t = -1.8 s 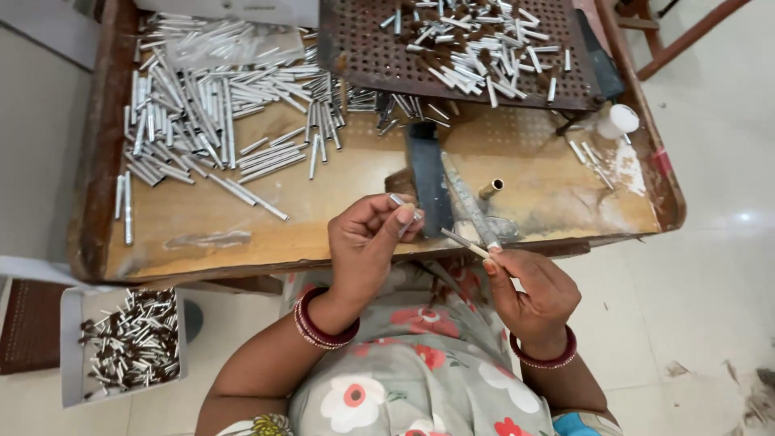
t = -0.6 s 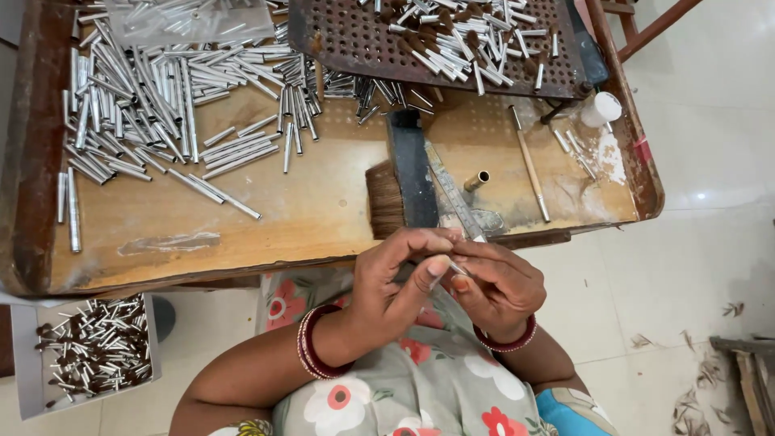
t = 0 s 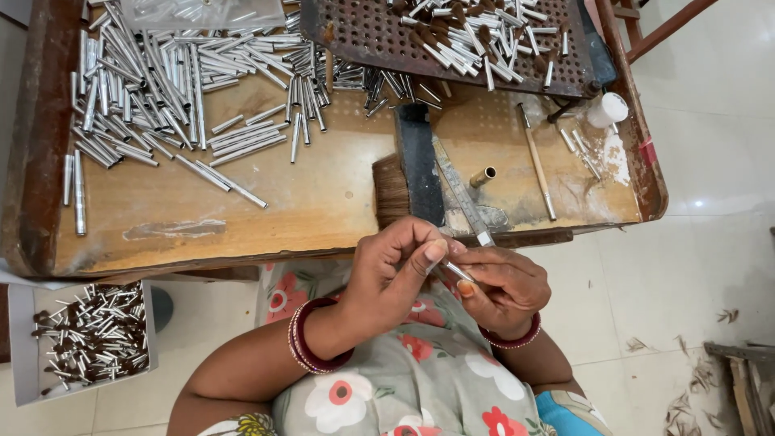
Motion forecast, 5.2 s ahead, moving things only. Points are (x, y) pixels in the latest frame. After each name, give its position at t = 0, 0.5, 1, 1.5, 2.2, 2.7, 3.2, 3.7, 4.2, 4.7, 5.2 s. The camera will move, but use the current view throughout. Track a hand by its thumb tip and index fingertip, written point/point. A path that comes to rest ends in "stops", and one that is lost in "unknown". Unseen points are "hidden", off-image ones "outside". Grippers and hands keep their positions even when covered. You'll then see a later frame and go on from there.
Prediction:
silver ferrule with brown bristles: (457, 270) (470, 274) (501, 269) (497, 270) (391, 227) (362, 219) hidden hidden hidden hidden hidden
tuft of brown bristles: hidden hidden hidden hidden hidden hidden hidden hidden hidden (396, 217) (446, 234)
left hand: (437, 246)/(446, 249) (464, 274)/(461, 270) (459, 308)/(453, 286) (473, 295)/(470, 280) (379, 203)/(371, 179) (300, 194)/(289, 182) (329, 192)/(316, 175) (428, 253)/(412, 169) (364, 205)/(344, 162) (395, 228)/(389, 212) (443, 227)/(430, 233)
right hand: (460, 285)/(467, 266) (459, 297)/(473, 282) (511, 285)/(509, 276) (504, 279)/(521, 275) (465, 142)/(474, 135) (374, 228)/(379, 223) (510, 31)/outside (440, 237)/(446, 220) (399, 218)/(399, 206) (405, 214)/(410, 210) (445, 231)/(454, 222)

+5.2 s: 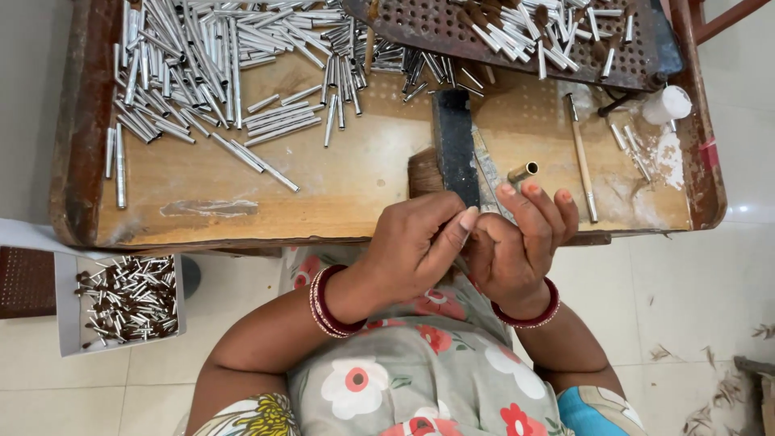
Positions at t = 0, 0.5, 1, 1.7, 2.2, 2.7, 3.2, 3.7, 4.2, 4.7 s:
small brass tube: (523, 173) (523, 173) (523, 173) (523, 173) (541, 173) (537, 169) (533, 166) (525, 174) (531, 166) (531, 166)
tuft of brown bristles: (473, 226) (533, 202) (533, 181) (531, 175) (530, 170) (530, 170) (529, 170) (529, 169) (527, 217) (506, 220)
left hand: (472, 220)/(457, 225) (463, 184)/(455, 189) (510, 187)/(538, 132) (458, 167)/(443, 125) (422, 157)/(408, 152) (425, 163)/(415, 159) (423, 165)/(414, 161) (423, 175)/(412, 168) (508, 207)/(509, 210) (504, 215)/(498, 228)
right hand: (472, 223)/(483, 215) (553, 200)/(549, 196) (539, 170)/(538, 172) (515, 193)/(554, 146) (520, 179)/(532, 166) (517, 175)/(536, 171) (511, 173)/(530, 171) (531, 159)/(537, 160) (556, 218)/(549, 214) (503, 227)/(515, 215)

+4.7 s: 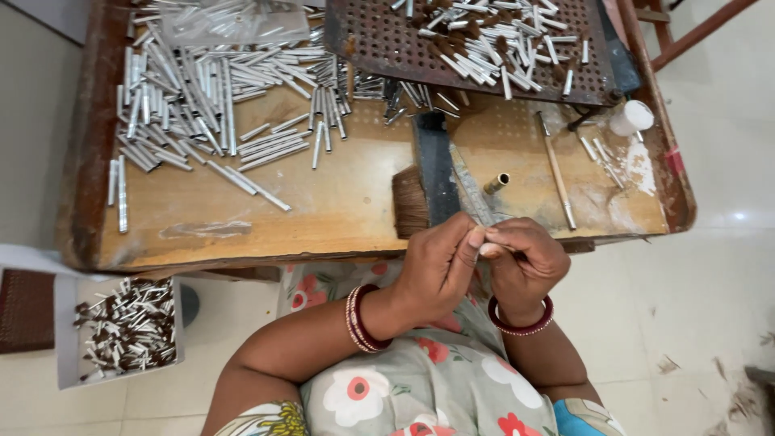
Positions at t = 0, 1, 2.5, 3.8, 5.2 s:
wooden-handled metal push rod: (557, 171) (557, 171) (557, 171) (557, 171) (524, 244)
short silver ferrule: (288, 122) (414, 136) (467, 254) (475, 223) (410, 199)
tuft of brown bristles: (486, 236) (515, 229) (495, 257) hidden (391, 190)
left hand: (482, 231)/(478, 244) (388, 152)/(414, 121) (456, 256)/(458, 244) (427, 215)/(430, 198) (408, 204)/(409, 200)
right hand: (484, 243)/(495, 231) (527, 232)/(529, 223) (474, 294)/(492, 236) (484, 234)/(491, 223) (516, 227)/(526, 222)

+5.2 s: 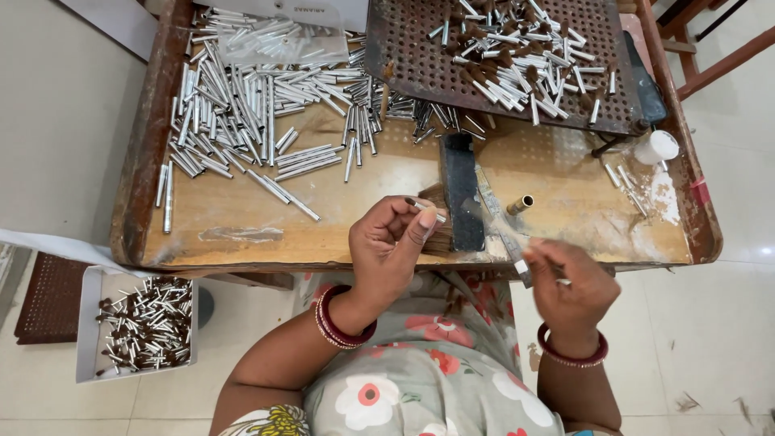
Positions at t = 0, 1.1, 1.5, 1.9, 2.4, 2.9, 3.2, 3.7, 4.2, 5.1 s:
wooden-handled metal push rod: (539, 260) (579, 177) stops
short silver ferrule: (429, 212) (491, 283) (501, 294) (537, 286) (532, 299) hidden hidden hidden hidden hidden
tuft of brown bristles: (411, 202) (478, 269) (506, 273) (528, 276) (525, 285) hidden hidden hidden hidden hidden
tuft of brown bristles: hidden hidden hidden hidden hidden hidden hidden hidden (432, 234) (492, 259)
left hand: (426, 217)/(427, 213) (469, 259)/(472, 262) (498, 286)/(489, 282) (496, 336)/(482, 309) (489, 321)/(482, 296) (426, 233)/(415, 219) (433, 257)/(431, 190) (393, 239)/(372, 184) (428, 246)/(425, 225) (480, 252)/(473, 256)
right hand: (532, 244)/(542, 239) (493, 300)/(500, 284) (494, 308)/(507, 298) (544, 296)/(547, 288) (542, 310)/(539, 298) (596, 112)/(599, 97) (508, 214)/(514, 199) (448, 254)/(454, 243) (440, 234)/(445, 228) (477, 262)/(490, 243)

